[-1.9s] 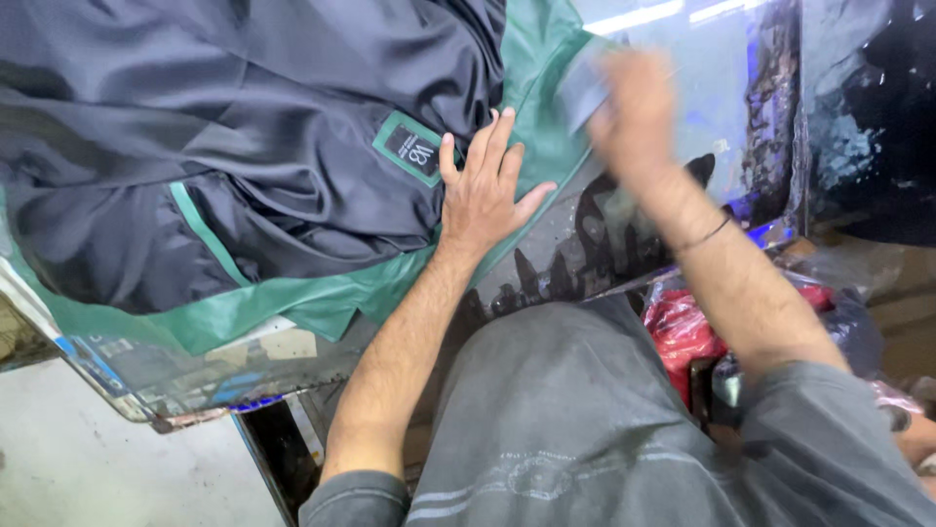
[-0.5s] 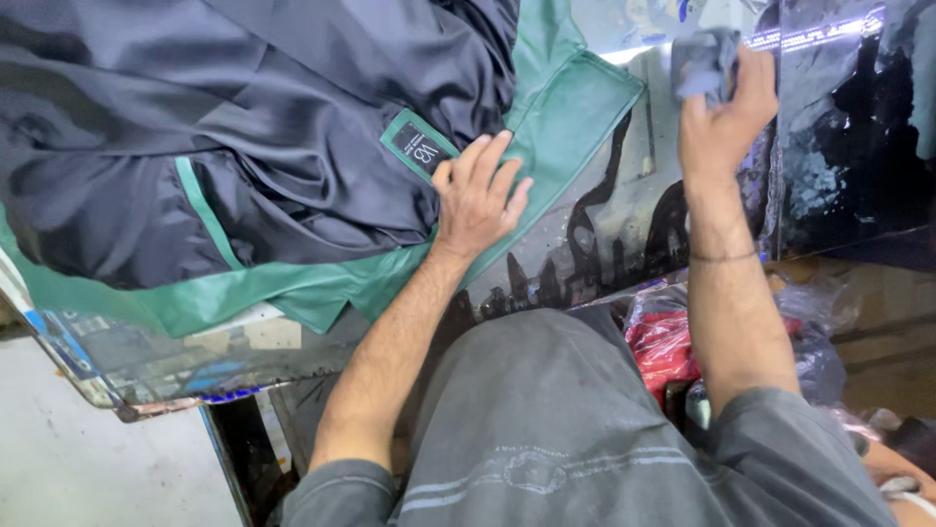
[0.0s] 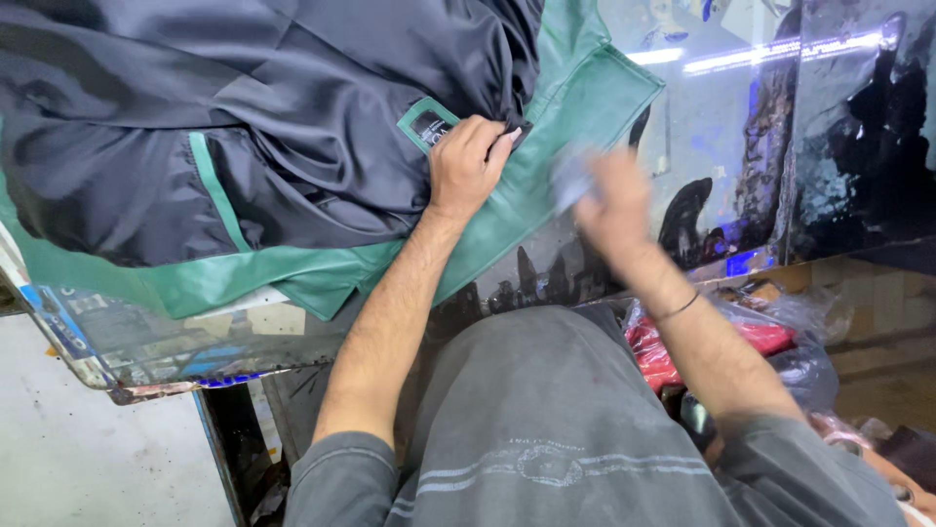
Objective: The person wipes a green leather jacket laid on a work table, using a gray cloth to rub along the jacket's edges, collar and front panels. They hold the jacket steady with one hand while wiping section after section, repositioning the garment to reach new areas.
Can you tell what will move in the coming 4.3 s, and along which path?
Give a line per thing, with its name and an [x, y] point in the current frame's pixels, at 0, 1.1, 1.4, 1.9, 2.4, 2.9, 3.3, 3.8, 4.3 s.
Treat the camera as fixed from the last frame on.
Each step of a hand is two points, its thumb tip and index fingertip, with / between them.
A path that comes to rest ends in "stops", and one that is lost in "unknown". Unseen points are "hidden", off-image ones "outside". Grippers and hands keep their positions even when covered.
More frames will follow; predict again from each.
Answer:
green leather jacket with dark lining: [307, 124] [299, 119] [304, 116] [314, 97] [333, 109] [338, 119] [329, 106] [317, 82] [319, 71]
gray cloth: [572, 179] [523, 230] [518, 255] [586, 222] [896, 174] [866, 176] [835, 201] [839, 211] [841, 194]
left hand: [511, 135]/[501, 130] [507, 131]/[495, 133] [512, 132]/[496, 134] [507, 132]/[492, 131] [500, 129]/[482, 130] [499, 125]/[481, 127] [505, 121]/[483, 124] [514, 87]/[492, 93] [524, 72]/[511, 56]
right hand: [587, 174]/[594, 155] [559, 210]/[544, 184] [555, 220]/[538, 210] [617, 233]/[610, 212] [878, 179]/[900, 170] [864, 201]/[881, 188] [854, 208]/[870, 194] [846, 207]/[859, 197] [871, 216]/[879, 193]

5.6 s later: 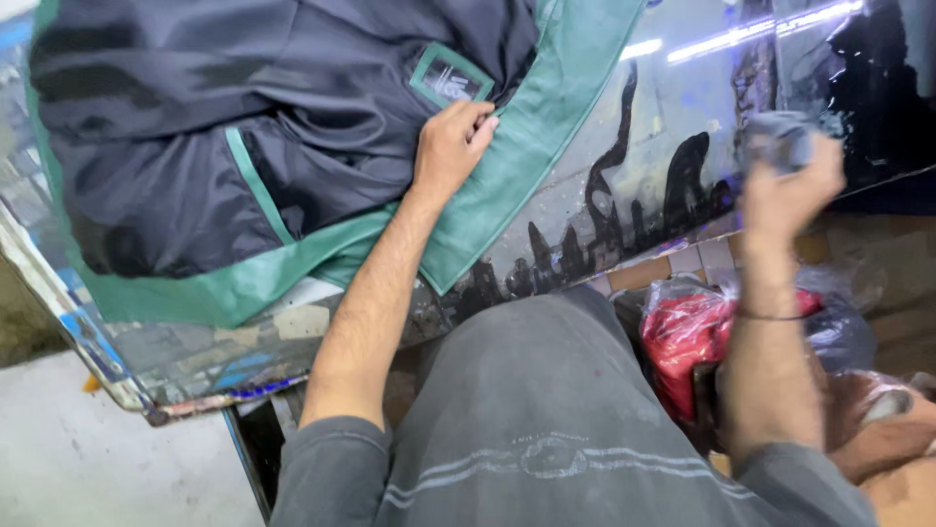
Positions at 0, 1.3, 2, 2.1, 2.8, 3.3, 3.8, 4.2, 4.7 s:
green leather jacket with dark lining: [307, 124] [307, 132] [302, 126] [303, 128] [304, 136] [300, 135] [303, 143] stops
gray cloth: [777, 142] [499, 186] outside [594, 65] outside [631, 27] [525, 135] [539, 112] [532, 145]
left hand: [493, 122]/[488, 107] [493, 126]/[484, 95] [495, 129]/[486, 100] [495, 130]/[487, 101] [495, 128]/[488, 102] [486, 142]/[494, 91] [469, 145]/[487, 84] [460, 139]/[471, 71] [492, 152]/[492, 92]
right hand: [747, 153]/[763, 146] [538, 166]/[525, 146] [660, 35]/outside [642, 36]/[632, 4] outside [623, 46]/[633, 15] [542, 130]/[545, 98] [540, 136]/[527, 97] [567, 135]/[538, 112]

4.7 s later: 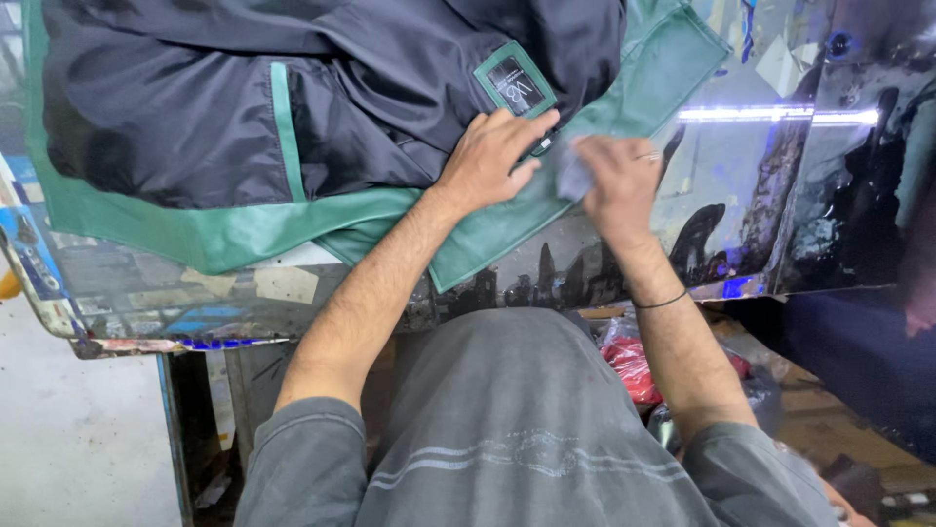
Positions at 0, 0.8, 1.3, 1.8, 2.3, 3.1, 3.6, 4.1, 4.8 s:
green leather jacket with dark lining: [344, 100] [343, 101] [342, 101] [344, 111] [343, 112] [343, 114] [345, 128] stops
gray cloth: [572, 171] [576, 144] [613, 201] [584, 212] [525, 183] [493, 264] [487, 239] [480, 225] [449, 239]
left hand: [531, 165]/[553, 109] [542, 133]/[548, 67] [505, 188]/[528, 172] [476, 192]/[511, 159] [458, 175]/[496, 139] [460, 236]/[478, 206] [439, 288]/[430, 228] [416, 279]/[417, 221] [391, 271]/[385, 213]
right hand: [607, 171]/[589, 142] [568, 160]/[580, 139] [607, 194]/[633, 184] [570, 214]/[595, 194] [532, 194]/[542, 178] [524, 253]/[518, 232] [506, 254]/[496, 230] [482, 249]/[474, 224] [468, 249]/[447, 222]

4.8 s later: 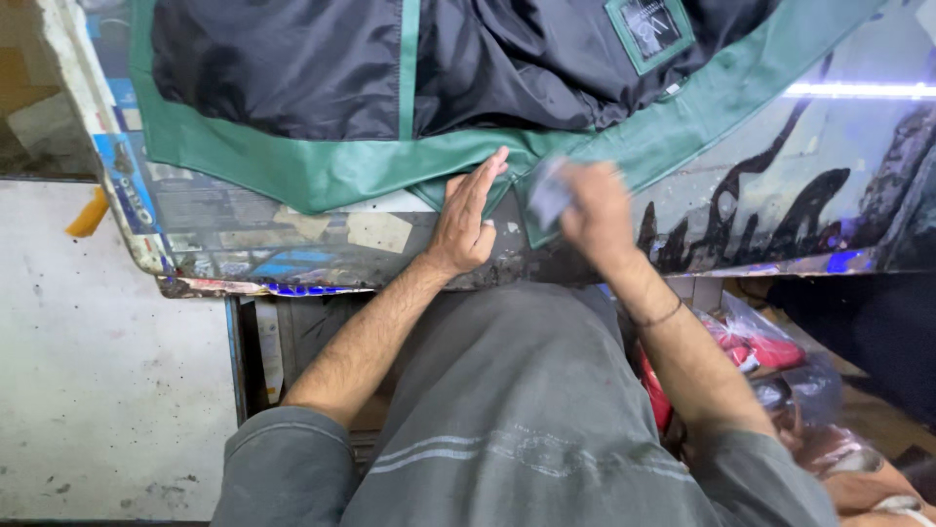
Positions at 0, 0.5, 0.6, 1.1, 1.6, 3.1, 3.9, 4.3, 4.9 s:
green leather jacket with dark lining: [461, 70] [462, 74] [461, 75] [462, 85] [459, 88] [456, 55] [471, 57] [476, 46] [514, 39]
gray cloth: [548, 193] [553, 260] [535, 219] [579, 247] [587, 176] [678, 175] [665, 186] [653, 209] [928, 258]
left hand: [486, 224]/[495, 158] [485, 222]/[494, 157] [485, 221]/[495, 157] [487, 221]/[503, 163] [488, 220]/[506, 166] [486, 219]/[501, 166] [493, 217]/[511, 170] [499, 209]/[508, 172] [484, 202]/[494, 168]
right hand: [566, 205]/[552, 174] [566, 247]/[530, 233] [557, 229]/[525, 212] [617, 242]/[597, 208] [585, 212]/[574, 178] [670, 192]/[672, 174] [685, 160]/[668, 155] [671, 191]/[652, 178] outside

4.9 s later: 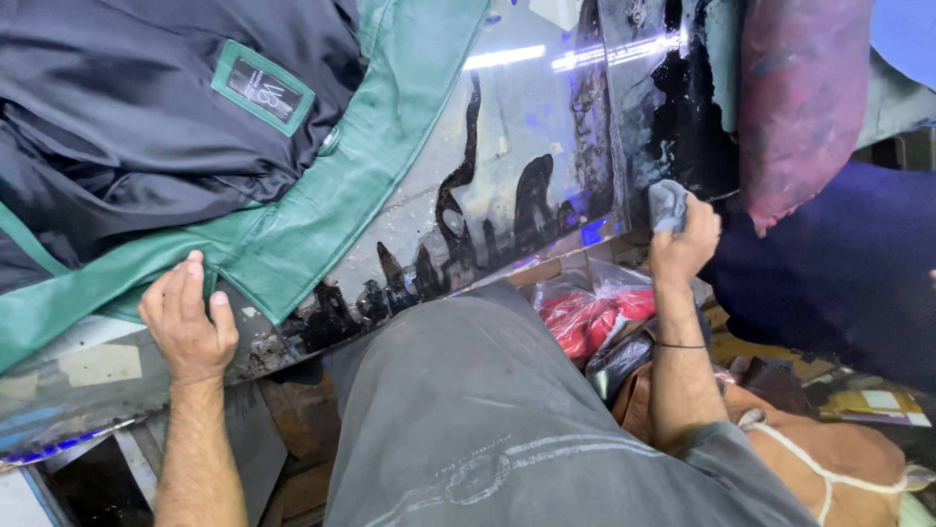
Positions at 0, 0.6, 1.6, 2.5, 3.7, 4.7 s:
green leather jacket with dark lining: [161, 132] [164, 140] [164, 150] [127, 177] [95, 190] [104, 180]
gray cloth: [667, 205] [674, 89] [690, 132] [690, 180] hidden [311, 228]
right hand: [673, 199]/[684, 186] [683, 84]/[687, 76] [700, 133]/[712, 134] [677, 181]/[683, 167] [625, 183]/[629, 178] [316, 260]/[294, 241]

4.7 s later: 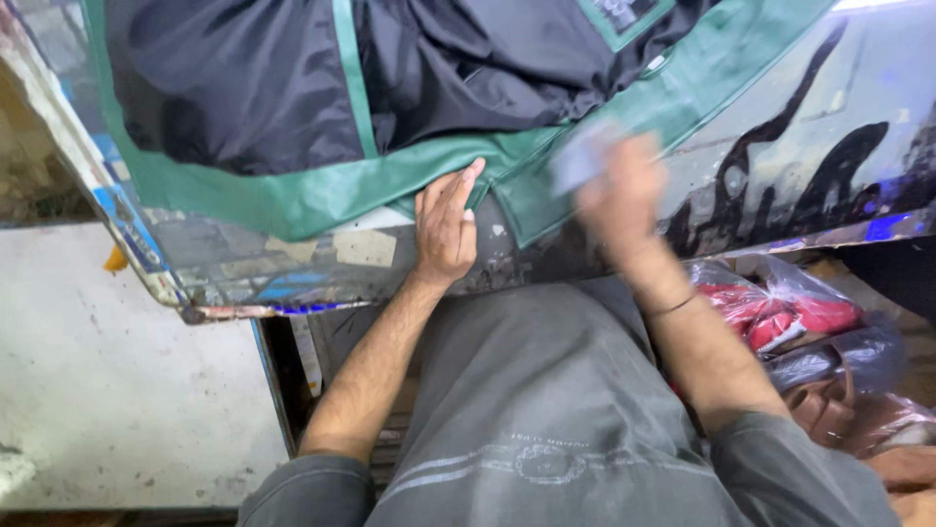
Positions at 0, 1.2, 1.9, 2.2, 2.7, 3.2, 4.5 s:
green leather jacket with dark lining: [424, 73] [429, 59] [459, 52] [465, 47] [470, 46] [469, 49] [454, 62]
gray cloth: [582, 158] [597, 188] outside outside outside outside [791, 90]
left hand: [467, 213]/[470, 169] [464, 210]/[466, 168] [697, 41]/outside [687, 33]/outside [679, 7]/outside [677, 6]/outside outside
right hand: [571, 193]/[563, 169] [661, 165]/[645, 138] outside outside [806, 1]/outside outside [782, 91]/[798, 63]

